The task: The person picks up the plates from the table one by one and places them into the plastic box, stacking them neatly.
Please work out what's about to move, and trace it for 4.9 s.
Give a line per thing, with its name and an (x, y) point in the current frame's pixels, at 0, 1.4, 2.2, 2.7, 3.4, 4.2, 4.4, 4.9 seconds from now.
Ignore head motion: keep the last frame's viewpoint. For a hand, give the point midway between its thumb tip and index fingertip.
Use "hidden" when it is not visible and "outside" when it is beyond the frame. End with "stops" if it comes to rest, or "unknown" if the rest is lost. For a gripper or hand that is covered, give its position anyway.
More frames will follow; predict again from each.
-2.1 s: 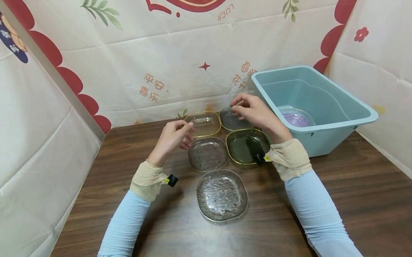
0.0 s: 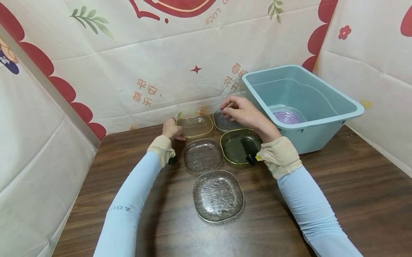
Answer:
clear gold-rimmed square plate: (194, 124) (199, 133) (203, 130) (203, 128) (206, 123) (220, 108) (224, 105) (232, 100)
left hand: (185, 128) (187, 129) (189, 126) (190, 127) (189, 121) (195, 126) stops
right hand: (229, 109) (225, 112) (223, 116) (224, 116) (227, 110) (241, 97) (245, 94) (254, 89)

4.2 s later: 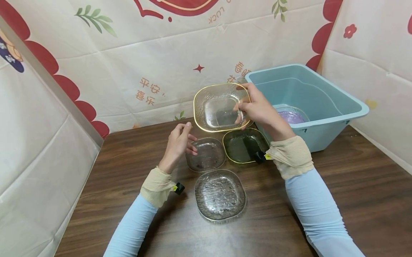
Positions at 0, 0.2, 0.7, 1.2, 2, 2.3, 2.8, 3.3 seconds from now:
clear gold-rimmed square plate: (223, 107) (226, 105) (235, 99) (242, 94) (255, 88) (262, 85) (272, 81) hidden
right hand: (244, 96) (248, 93) (257, 88) (265, 83) (277, 78) (284, 72) (294, 63) unknown

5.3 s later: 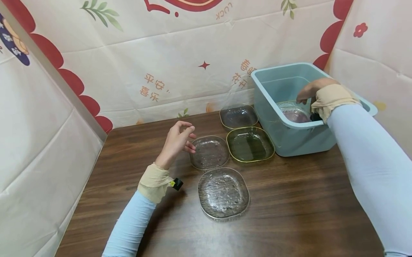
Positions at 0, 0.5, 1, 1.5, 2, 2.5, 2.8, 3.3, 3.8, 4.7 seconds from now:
left hand: (200, 126) (201, 126) (202, 128) (200, 126) (200, 125) (196, 123) (199, 125) (202, 129) (200, 142) (199, 145)

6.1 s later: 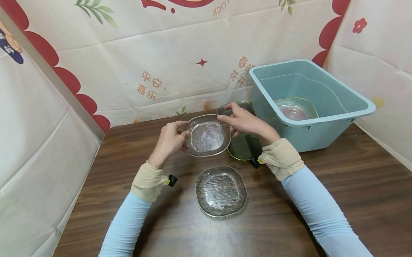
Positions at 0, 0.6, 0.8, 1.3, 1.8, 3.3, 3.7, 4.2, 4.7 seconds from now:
clear textured square plate: (207, 136) (210, 136) (210, 135) (210, 133) (217, 124) (263, 88) (287, 76) (298, 79) (302, 85)
right hand: (227, 112) (222, 121) (223, 119) (224, 118) (233, 106) (281, 69) (302, 58) (313, 58) (316, 69)

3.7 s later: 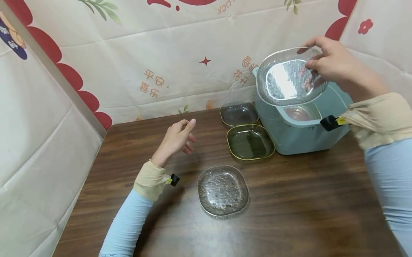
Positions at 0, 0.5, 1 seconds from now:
clear textured square plate: (292, 76) (302, 79) (306, 86)
right hand: (307, 58) (319, 59) (321, 69)

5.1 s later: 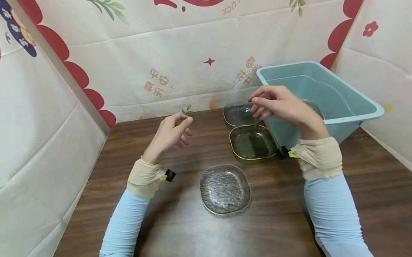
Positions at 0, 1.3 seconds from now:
left hand: (199, 119) (222, 172)

